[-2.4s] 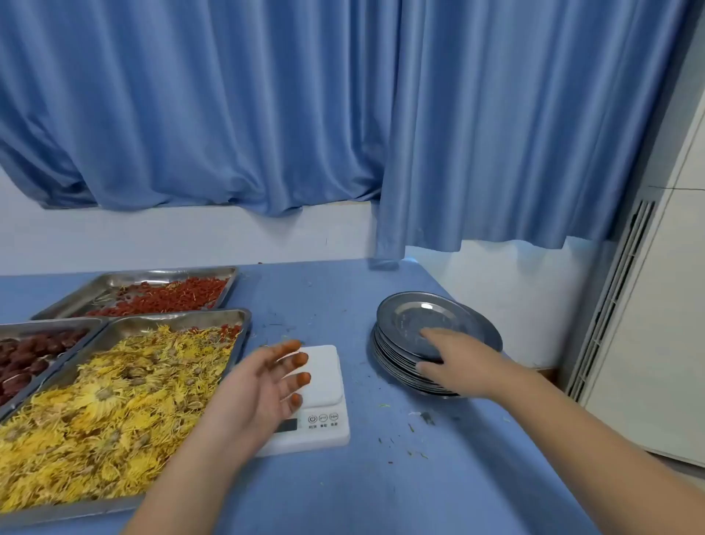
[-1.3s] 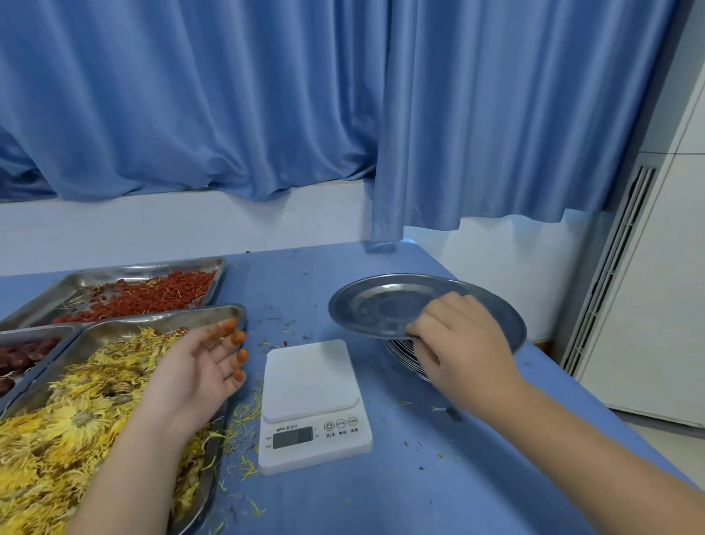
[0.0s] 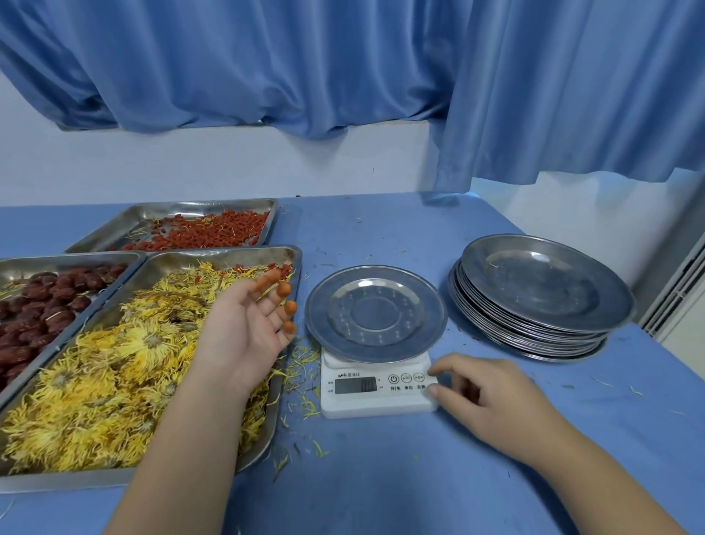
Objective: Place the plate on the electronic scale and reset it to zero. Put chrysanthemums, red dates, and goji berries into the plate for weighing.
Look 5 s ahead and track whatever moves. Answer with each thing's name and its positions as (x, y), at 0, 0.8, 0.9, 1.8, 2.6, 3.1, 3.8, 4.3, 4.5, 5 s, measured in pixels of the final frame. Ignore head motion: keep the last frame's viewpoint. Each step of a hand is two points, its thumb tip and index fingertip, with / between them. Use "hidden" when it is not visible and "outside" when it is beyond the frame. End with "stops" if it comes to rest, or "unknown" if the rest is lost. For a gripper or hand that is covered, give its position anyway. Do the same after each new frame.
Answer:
yellow dried chrysanthemum: hidden hidden hidden hidden (155, 321) (245, 295) (373, 309) stops
left hand: (268, 281)/(283, 275) (270, 278)/(283, 275) (270, 278)/(282, 274) (273, 277)/(293, 275) (165, 330)/(171, 309) (257, 268)/(267, 287) (352, 289)/(351, 276) (122, 282)/(134, 279) (15, 316)/(42, 307) (15, 351)/(27, 341)
right hand: (427, 393)/(427, 383) (409, 401)/(423, 391) (418, 382)/(433, 386) (433, 318)/(473, 352) (424, 326)/(463, 355) (424, 325)/(464, 358) (416, 335)/(458, 364) (266, 338)/(270, 335) (261, 360)/(265, 353) (273, 348)/(275, 357)

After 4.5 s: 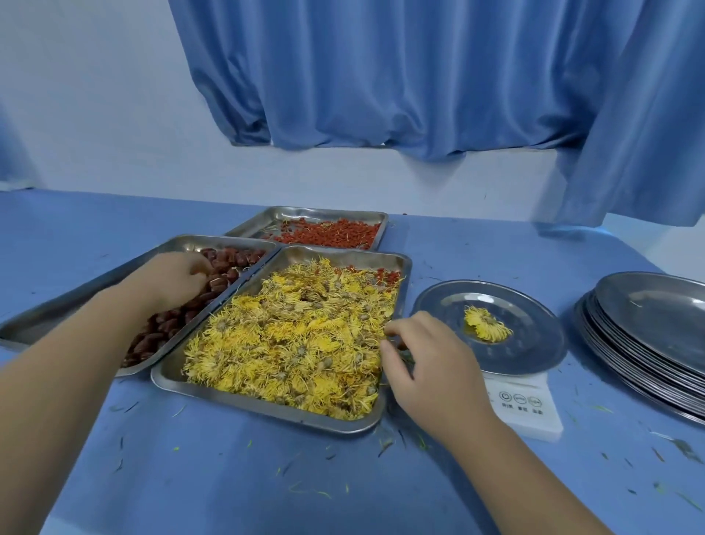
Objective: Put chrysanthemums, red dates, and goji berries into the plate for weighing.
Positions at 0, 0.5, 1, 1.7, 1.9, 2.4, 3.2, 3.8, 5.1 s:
dried red date: hidden hidden (350, 283) (447, 310) (454, 331) stops
left hand: (200, 273)/(214, 270) (192, 299)/(199, 295) (353, 284)/(357, 277) (442, 302)/(449, 286) (421, 292)/(433, 284) (355, 245)/(358, 247) (351, 249)/(353, 255) (348, 247)/(356, 252) (462, 257)/(482, 249)
right hand: (383, 341)/(384, 337) (393, 334)/(393, 344) (525, 285)/(511, 291) (573, 279)/(548, 288) (560, 277)/(534, 286) (505, 224)/(495, 227) (475, 236)/(470, 244) (491, 230)/(483, 234) (546, 171)/(537, 177)

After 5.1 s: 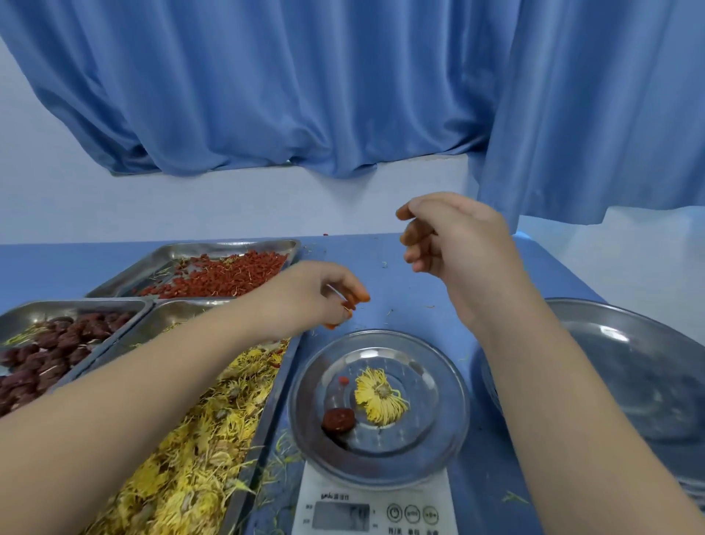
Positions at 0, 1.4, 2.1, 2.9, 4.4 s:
pinch of goji berries: (346, 306) (354, 383) (345, 378) (344, 384) (329, 409)
left hand: (345, 312)/(365, 302) (373, 329)/(366, 313) (345, 343)/(352, 325) (339, 339)/(350, 328) (285, 291)/(311, 297)
right hand: (411, 208)/(399, 218) (459, 415)/(462, 445) (457, 420)/(455, 441) (445, 431)/(443, 452) (453, 427)/(461, 428)

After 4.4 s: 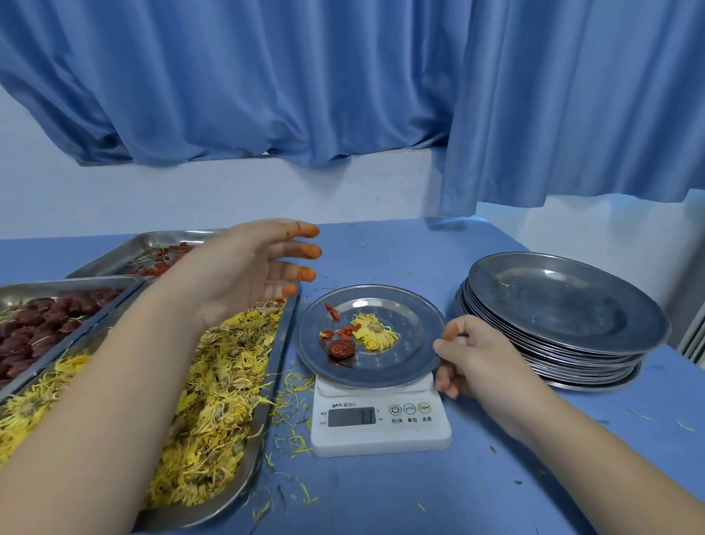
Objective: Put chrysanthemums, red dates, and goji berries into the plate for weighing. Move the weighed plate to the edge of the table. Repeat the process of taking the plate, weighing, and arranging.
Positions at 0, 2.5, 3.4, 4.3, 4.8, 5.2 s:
small steel plate: (372, 334) (292, 228) (313, 232) stops
large steel plate: (567, 301) (567, 301) (567, 301) (569, 302) (573, 299) (443, 304)
left hand: (298, 229)/(319, 236) (195, 192)/(206, 186) (312, 277)/(327, 271) (291, 310)/(307, 305) (292, 313)/(307, 308) (266, 318)/(277, 312)
right hand: (436, 344)/(442, 343) (297, 228)/(298, 229) (518, 288)/(507, 267) (537, 337)/(525, 317) (545, 323)/(540, 320) (473, 336)/(475, 354)

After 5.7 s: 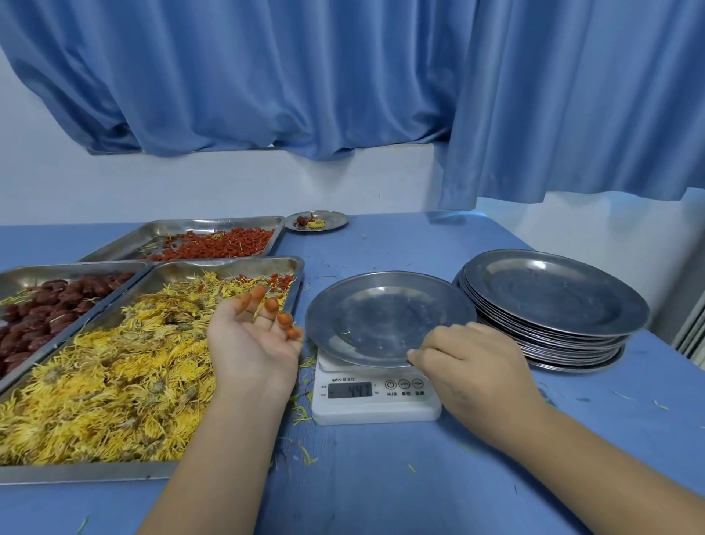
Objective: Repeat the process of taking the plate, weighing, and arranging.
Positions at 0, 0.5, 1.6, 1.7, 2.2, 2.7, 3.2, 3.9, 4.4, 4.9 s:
large steel plate: (391, 318) (376, 313) stops
yellow dried chrysanthemum: hidden hidden hidden hidden hidden hidden hidden (186, 263) (317, 269) (369, 319)
left hand: (256, 296)/(267, 288) (262, 283)/(281, 278) (296, 288)/(309, 276) (298, 289)/(310, 277) (295, 289)/(304, 276) (310, 278)/(321, 281) (201, 240)/(205, 249) (196, 241)/(192, 253) (327, 221)/(327, 265) (336, 264)/(339, 270)
right hand: (441, 361)/(424, 359) (445, 337)/(448, 353) (408, 408)/(431, 401) (412, 405)/(426, 400) (463, 363)/(454, 356) (440, 360)/(429, 362) (395, 350)/(385, 354) (410, 346)/(399, 349) (422, 335)/(410, 337) (416, 340)/(401, 343)

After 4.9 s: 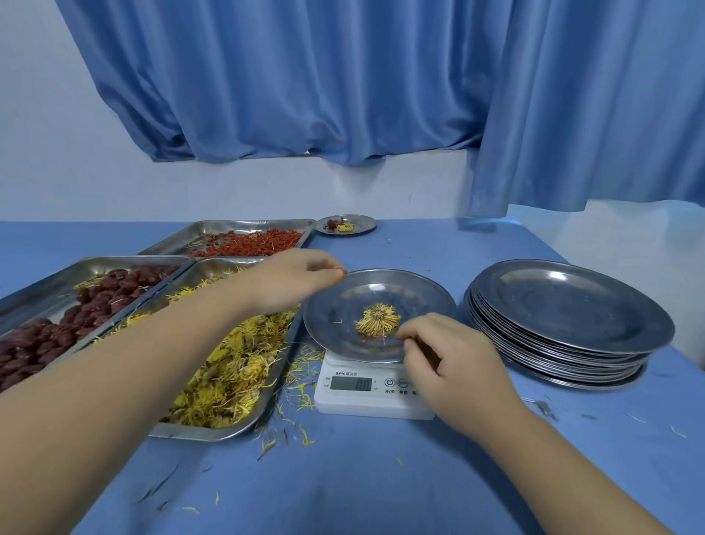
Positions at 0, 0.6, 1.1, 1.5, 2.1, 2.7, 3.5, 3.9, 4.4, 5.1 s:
dried red date: hidden hidden hidden hidden (217, 277) (347, 308) (348, 315) stops
left hand: (344, 266)/(349, 271) (137, 247)/(135, 259) (88, 320)/(118, 324) (97, 326)/(110, 323) (227, 262)/(229, 270) (359, 287)/(366, 287) (248, 243)/(248, 249) (277, 245)/(276, 240) (273, 256)/(279, 262) (268, 235)/(283, 233)
right hand: (411, 341)/(397, 342) (272, 370)/(269, 374) (289, 372)/(284, 374) (296, 366)/(289, 367) (338, 324)/(321, 318) (391, 303)/(383, 290) (354, 234)/(348, 231) (367, 226)/(361, 226) (371, 230)/(363, 230) (395, 223)/(386, 226)

